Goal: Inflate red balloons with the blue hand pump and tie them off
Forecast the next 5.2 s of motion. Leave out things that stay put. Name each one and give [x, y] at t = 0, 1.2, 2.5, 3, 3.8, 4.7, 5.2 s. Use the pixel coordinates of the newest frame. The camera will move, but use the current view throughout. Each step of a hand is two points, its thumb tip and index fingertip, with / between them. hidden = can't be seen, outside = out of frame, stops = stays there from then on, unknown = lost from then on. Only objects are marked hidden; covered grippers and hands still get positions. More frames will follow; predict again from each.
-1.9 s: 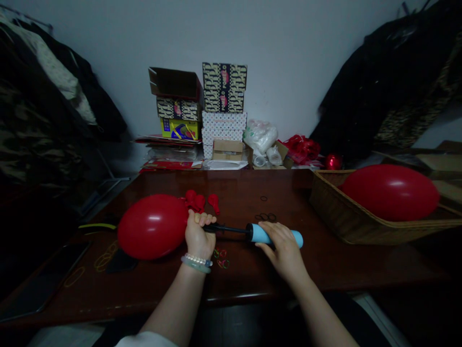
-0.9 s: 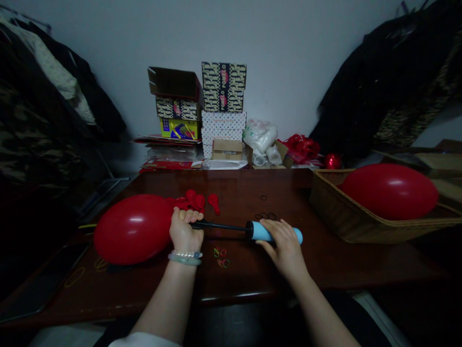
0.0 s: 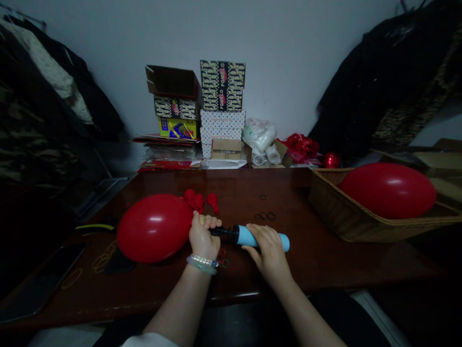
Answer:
inflated red balloon: [155, 227] [165, 226] [163, 226] [136, 226] [165, 226] [144, 228] [160, 224]
blue hand pump: [245, 236] [246, 238] [247, 238] [258, 231] [247, 238] [254, 234] [246, 237]
left hand: [198, 208]/[201, 226] [204, 209]/[207, 228] [205, 210]/[208, 228] [183, 206]/[186, 222] [203, 209]/[207, 227] [188, 206]/[192, 222] [201, 208]/[205, 225]
right hand: [246, 245]/[247, 227] [246, 247]/[247, 228] [246, 247]/[248, 228] [259, 242]/[260, 221] [247, 246]/[248, 228] [254, 242]/[256, 226] [245, 246]/[247, 228]

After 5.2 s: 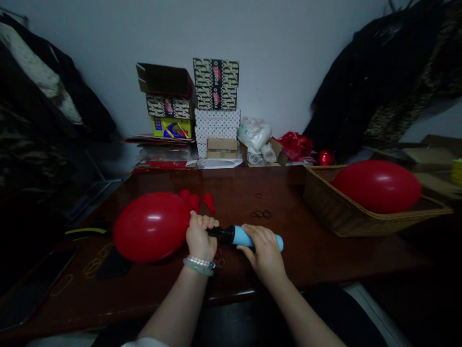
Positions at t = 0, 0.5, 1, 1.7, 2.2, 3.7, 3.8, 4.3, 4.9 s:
inflated red balloon: [152, 227] [123, 230] [153, 224] [124, 230] [148, 224] [154, 225] [152, 224] [120, 234] [149, 225]
blue hand pump: [241, 236] [255, 228] [242, 237] [251, 229] [243, 237] [241, 237] [241, 236] [254, 227] [243, 235]
left hand: [195, 209]/[199, 226] [172, 206]/[174, 221] [195, 208]/[199, 225] [175, 205]/[176, 220] [192, 207]/[195, 224] [197, 209]/[201, 226] [197, 209]/[201, 226] [174, 206]/[174, 221] [196, 208]/[198, 227]
right hand: [240, 245]/[242, 227] [255, 237]/[257, 219] [242, 246]/[243, 228] [251, 239]/[253, 221] [243, 245]/[245, 228] [241, 245]/[242, 228] [241, 245]/[241, 228] [256, 237]/[257, 219] [245, 244]/[245, 228]

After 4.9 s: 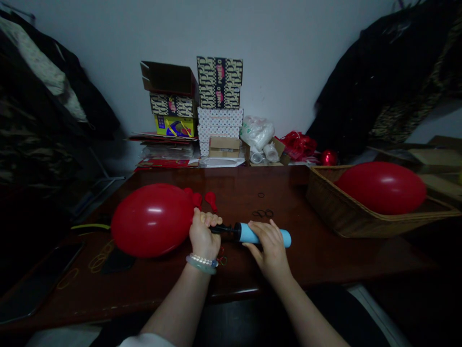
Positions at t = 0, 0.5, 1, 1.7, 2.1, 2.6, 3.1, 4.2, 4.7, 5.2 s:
inflated red balloon: [153, 221] [125, 218] [128, 225] [132, 222] [120, 223] [142, 219] [133, 223] [144, 221] [141, 225] [153, 225]
blue hand pump: [246, 233] [248, 229] [254, 228] [245, 232] [256, 227] [246, 232] [246, 231] [245, 231] [253, 229] [244, 233]
left hand: [199, 206]/[202, 224] [185, 203]/[188, 220] [181, 204]/[183, 220] [191, 204]/[195, 223] [174, 202]/[177, 219] [193, 203]/[198, 223] [188, 203]/[191, 222] [196, 205]/[198, 221] [188, 207]/[191, 221] [200, 208]/[202, 224]
right hand: [247, 242]/[248, 226] [250, 239]/[251, 221] [254, 238]/[256, 221] [246, 243]/[248, 223] [258, 238]/[259, 218] [247, 242]/[248, 225] [248, 241]/[249, 222] [246, 242]/[248, 223] [254, 239]/[255, 221] [245, 244]/[246, 224]

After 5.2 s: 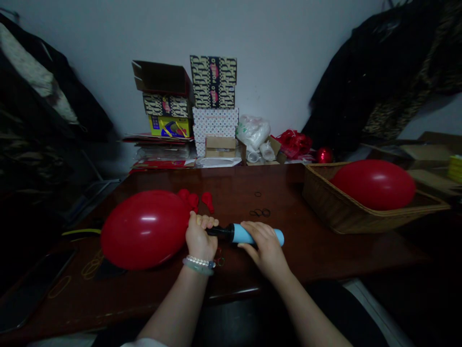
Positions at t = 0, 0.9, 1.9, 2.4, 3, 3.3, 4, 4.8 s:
inflated red balloon: [146, 229] [149, 223] [149, 227] [113, 224] [136, 224] [144, 224] [121, 230] [104, 237]
blue hand pump: [240, 233] [240, 236] [248, 232] [247, 228] [242, 231] [239, 235] [250, 228] [249, 227]
left hand: [195, 210]/[197, 226] [196, 209]/[199, 227] [197, 209]/[200, 225] [180, 204]/[184, 221] [191, 206]/[194, 224] [197, 208]/[199, 226] [175, 207]/[177, 223] [176, 206]/[179, 222]
right hand: [241, 244]/[242, 224] [241, 245]/[243, 226] [247, 243]/[248, 223] [250, 239]/[250, 219] [242, 242]/[243, 224] [238, 244]/[239, 225] [252, 238]/[252, 219] [250, 238]/[250, 219]

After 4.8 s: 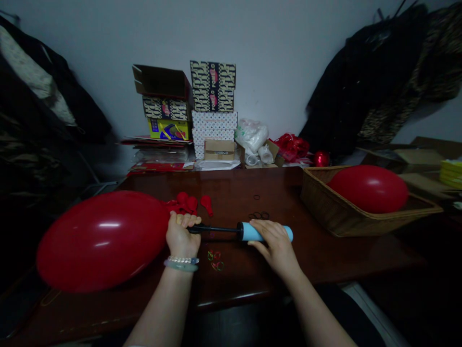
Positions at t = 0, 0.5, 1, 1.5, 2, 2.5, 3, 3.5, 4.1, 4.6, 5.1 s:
inflated red balloon: [104, 241] [136, 230] [125, 229] [117, 239] [143, 229] [122, 234] [143, 233] [135, 235] [141, 235] [121, 220] [149, 201]
blue hand pump: [249, 231] [244, 237] [244, 235] [253, 232] [241, 239] [253, 231] [245, 237] [239, 239] [246, 242] [301, 220] [301, 230]
left hand: [176, 210]/[179, 226] [191, 212]/[195, 230] [187, 210]/[190, 228] [177, 211]/[181, 228] [197, 212]/[201, 232] [180, 212]/[182, 227] [194, 213]/[199, 231] [191, 213]/[198, 232] [198, 216]/[204, 233] [180, 207]/[183, 227] [204, 206]/[203, 229]
right hand: [250, 242]/[250, 223] [245, 247]/[245, 228] [247, 247]/[247, 226] [255, 241]/[254, 222] [242, 249]/[242, 229] [256, 241]/[255, 222] [246, 247]/[246, 227] [233, 252]/[234, 228] [234, 243]/[232, 235] [276, 207]/[277, 203] [282, 212]/[286, 213]

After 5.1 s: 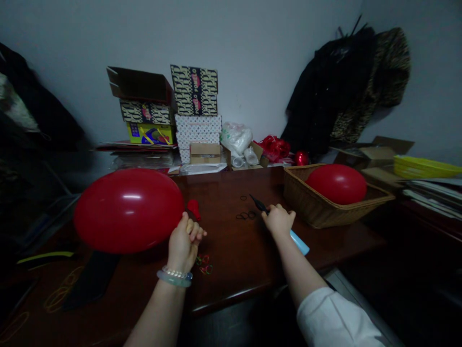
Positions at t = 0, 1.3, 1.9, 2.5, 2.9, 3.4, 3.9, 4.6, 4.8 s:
inflated red balloon: [128, 211] [219, 210] [244, 217] [237, 215] [234, 217] [232, 218] [225, 206] [209, 203] [217, 221]
left hand: [187, 211]/[187, 234] [219, 245]/[216, 257] [227, 226]/[223, 225] [214, 227]/[220, 221] [210, 225]/[216, 220] [211, 226]/[215, 220] [214, 228]/[217, 231] [209, 218]/[217, 223] [208, 218]/[205, 207]
right hand: [266, 210]/[269, 211] [222, 250]/[207, 235] [232, 222]/[223, 218] [222, 219]/[212, 213] [219, 220]/[209, 212] [218, 221]/[207, 212] [224, 212]/[211, 205] [223, 221]/[209, 211] [226, 207]/[217, 197]

